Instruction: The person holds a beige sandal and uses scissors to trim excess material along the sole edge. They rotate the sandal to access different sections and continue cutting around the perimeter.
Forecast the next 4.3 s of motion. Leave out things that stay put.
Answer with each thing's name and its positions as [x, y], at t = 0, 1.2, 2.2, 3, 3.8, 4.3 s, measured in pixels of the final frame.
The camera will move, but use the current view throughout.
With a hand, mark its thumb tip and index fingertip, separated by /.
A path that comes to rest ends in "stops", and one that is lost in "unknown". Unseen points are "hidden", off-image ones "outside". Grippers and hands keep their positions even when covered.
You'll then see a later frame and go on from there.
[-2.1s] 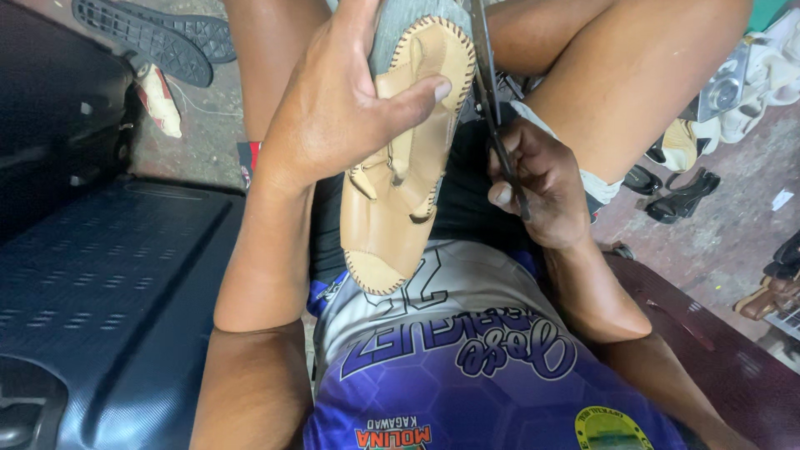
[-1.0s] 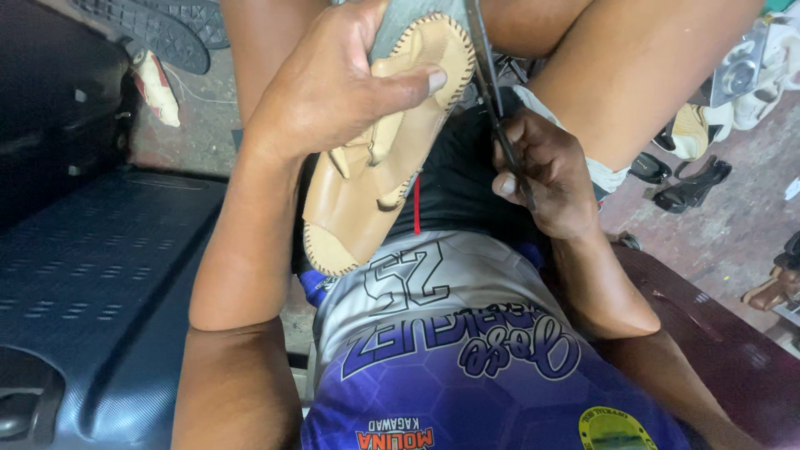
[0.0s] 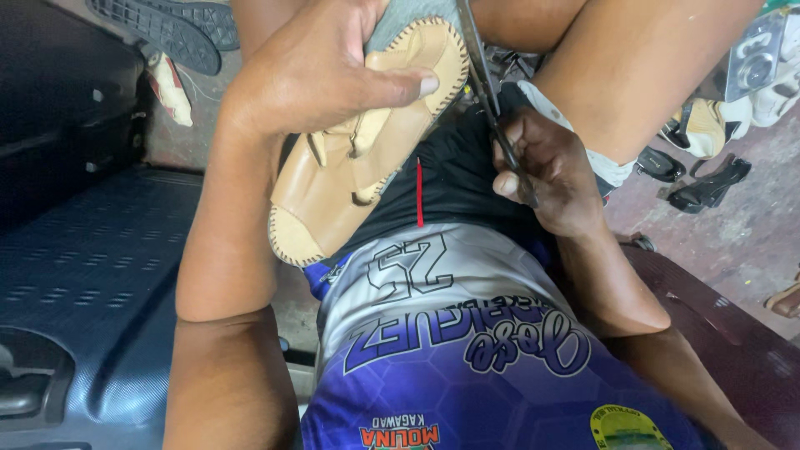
beige sandal: [365, 144] [355, 146] [383, 69] [344, 46] [340, 60] [347, 61]
large metal scissors: [488, 100] [477, 106] [483, 76] stops
left hand: [427, 86]/[432, 35] [412, 94]/[417, 53] [378, 73]/[355, 77] [424, 47]/[432, 34] [437, 67]/[445, 62] [443, 63]/[456, 60]
right hand: [495, 186]/[504, 158] [493, 188]/[488, 163] [482, 140]/[500, 136] [480, 147]/[493, 133] [484, 155]/[482, 122] [481, 154]/[483, 127]

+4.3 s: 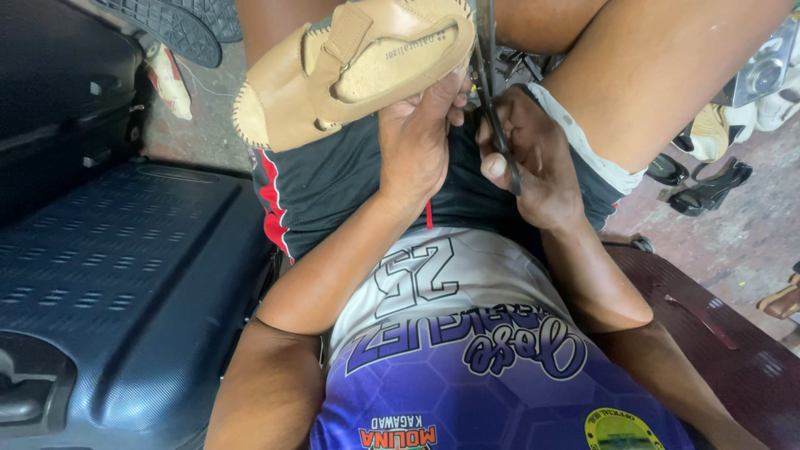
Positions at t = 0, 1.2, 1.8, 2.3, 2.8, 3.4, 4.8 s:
beige sandal: [352, 67] [350, 59] [341, 61] [317, 52] [305, 46] [308, 35] [316, 43]
large metal scissors: [486, 90] [503, 94] [509, 99] [501, 100] [506, 102] [492, 103] [492, 94]
left hand: [450, 71]/[462, 68] [461, 81]/[469, 76] [472, 86]/[474, 83] [457, 82]/[456, 89] [461, 89]/[457, 81] [412, 92]/[430, 37] [445, 47]/[446, 33]
right hand: [487, 165]/[488, 136] [493, 178]/[507, 151] [505, 173]/[505, 140] [494, 186]/[510, 159] [506, 184]/[507, 148] [472, 182]/[511, 157] [499, 172]/[496, 145]

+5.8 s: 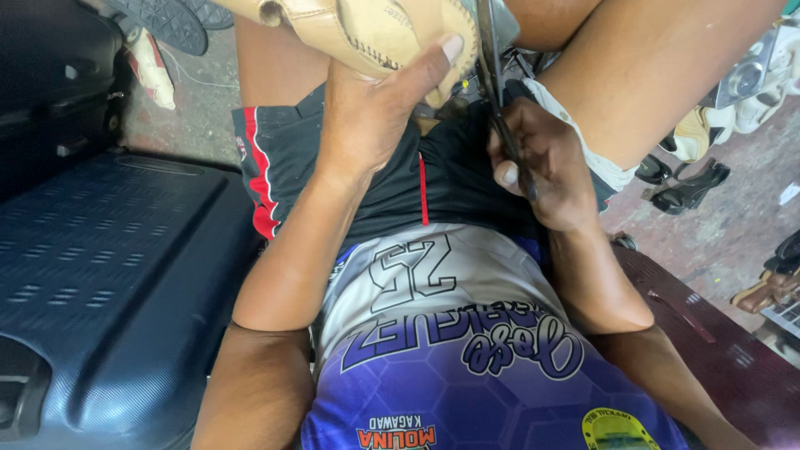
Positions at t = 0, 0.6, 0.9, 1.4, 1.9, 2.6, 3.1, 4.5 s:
beige sandal: [360, 27] [385, 29] [388, 22] [395, 25] [404, 24] [403, 25] [407, 29] [415, 27]
left hand: [450, 48]/[449, 35] [452, 56]/[449, 29] [442, 28]/outside [438, 21]/[432, 6] [450, 20]/[441, 11] [449, 20]/[444, 8] [453, 24]/[448, 8] [437, 19]/outside
right hand: [496, 170]/[500, 153] [496, 178]/[509, 155] [483, 180]/[508, 159] [497, 179]/[502, 152] [507, 177]/[502, 148] [498, 178]/[504, 153] [501, 181]/[506, 152] [479, 175]/[505, 153]

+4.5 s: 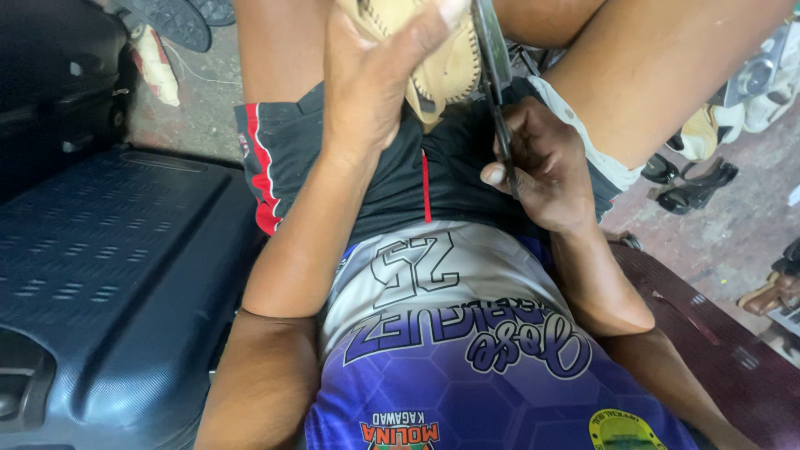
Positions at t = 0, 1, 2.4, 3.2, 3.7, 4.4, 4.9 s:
left hand: [441, 17]/outside [445, 13]/[445, 5] [445, 12]/outside [441, 15]/[450, 7] [446, 17]/[447, 2] [430, 13]/outside [447, 18]/[448, 3]
right hand: [482, 174]/[507, 152] [486, 171]/[505, 151] [487, 164]/[494, 147] [485, 157]/[501, 146] [483, 161]/[496, 148] [481, 153]/[495, 143] [489, 154]/[492, 140]

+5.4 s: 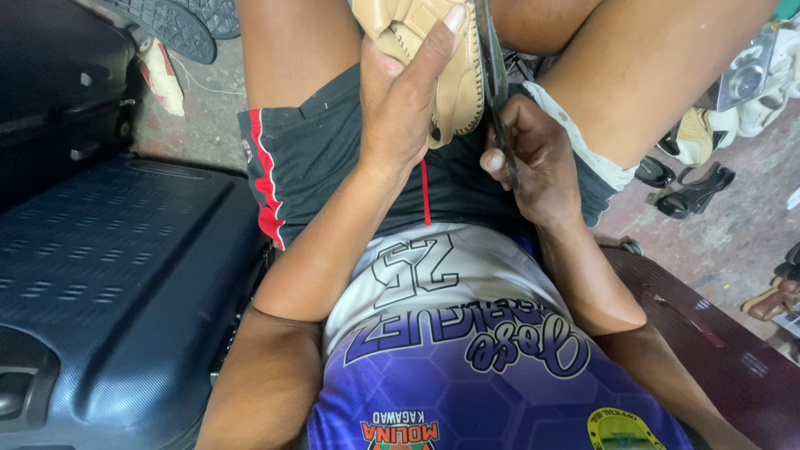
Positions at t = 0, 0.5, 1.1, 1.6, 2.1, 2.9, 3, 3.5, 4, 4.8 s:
beige sandal: [428, 32] [433, 33] [437, 48] [442, 47] [440, 33] [452, 31] [453, 30] [427, 17] [417, 12] [437, 21]
large metal scissors: [491, 95] [494, 88] [498, 86] [496, 92] [500, 86] [510, 88] [512, 88] [478, 85] [473, 90] [492, 93]
left hand: [450, 21]/[454, 8] [461, 32]/[464, 5] [445, 24]/[453, 22] [445, 16]/[440, 13] [451, 16]/outside [473, 18]/outside [472, 21]/outside outside outside outside
right hand: [488, 154]/[503, 147] [499, 148]/[499, 138] [496, 147]/[507, 131] [511, 157]/[496, 137] [501, 144]/[506, 132] [508, 145]/[502, 136] [506, 146]/[502, 137] [461, 156]/[489, 144] [474, 165]/[470, 142] [486, 161]/[487, 148]

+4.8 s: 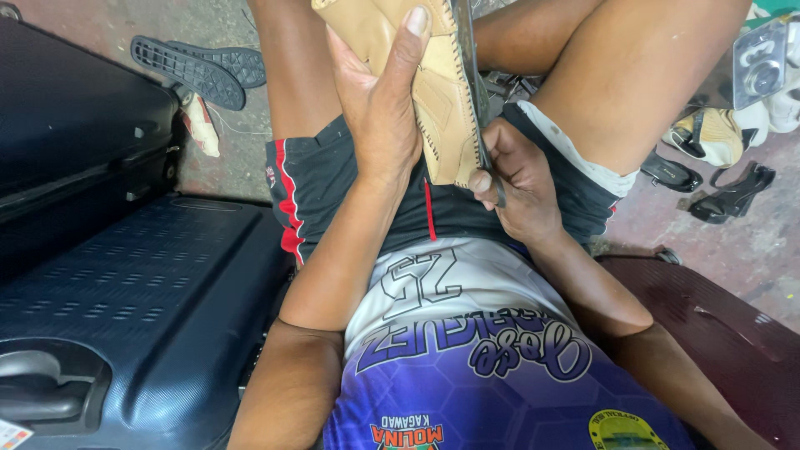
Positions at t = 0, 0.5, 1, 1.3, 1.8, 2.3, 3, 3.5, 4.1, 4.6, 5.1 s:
beige sandal: [419, 60] [433, 66] [437, 69] [436, 71] [398, 51] [354, 29] outside outside outside outside outside
large metal scissors: [476, 115] [486, 116] [482, 119] [479, 116] [722, 63] hidden hidden hidden hidden hidden hidden
dark rubber sole: [189, 71] [189, 71] [189, 71] [189, 71] [189, 71] [189, 71] [189, 71] [189, 71] [189, 71] [179, 56] hidden
left hand: [413, 25]/outside [432, 32]/outside [429, 35]/outside [432, 39]/outside [364, 24]/outside [281, 11]/outside outside [156, 39]/[183, 14] [209, 64]/[225, 73] [179, 68]/[182, 60] [245, 42]/[265, 61]
right hand: [475, 175]/[480, 164] [493, 177]/[484, 161] [482, 189]/[485, 172] [478, 185]/[490, 174] [696, 86]/[717, 108] [603, 67]/[615, 57] [434, 49]/[451, 4] outside outside outside outside

